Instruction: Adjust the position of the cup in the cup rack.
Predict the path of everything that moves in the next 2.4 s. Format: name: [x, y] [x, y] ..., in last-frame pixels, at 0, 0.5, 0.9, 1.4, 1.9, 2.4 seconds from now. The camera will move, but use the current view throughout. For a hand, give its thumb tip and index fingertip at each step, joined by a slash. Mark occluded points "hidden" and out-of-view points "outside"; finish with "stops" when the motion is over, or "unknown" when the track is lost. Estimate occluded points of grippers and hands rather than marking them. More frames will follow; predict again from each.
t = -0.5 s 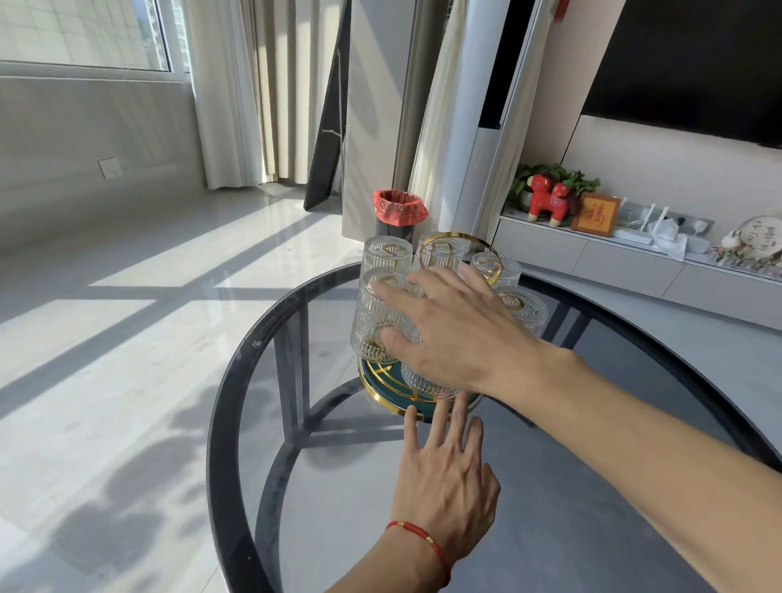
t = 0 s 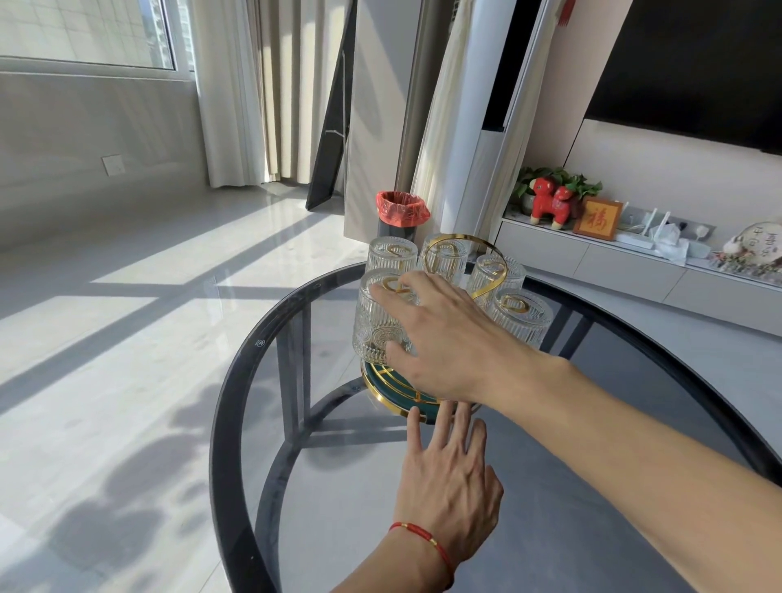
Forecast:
left hand: [487, 462]/[474, 414] [486, 462]/[473, 421] [488, 464]/[478, 412] [489, 485]/[484, 430] [494, 484]/[485, 432] [494, 487]/[485, 442]
right hand: [388, 338]/[375, 280] [395, 332]/[376, 275] [490, 348]/[467, 310] [459, 366]/[448, 302] [472, 378]/[449, 314] [486, 386]/[452, 317]

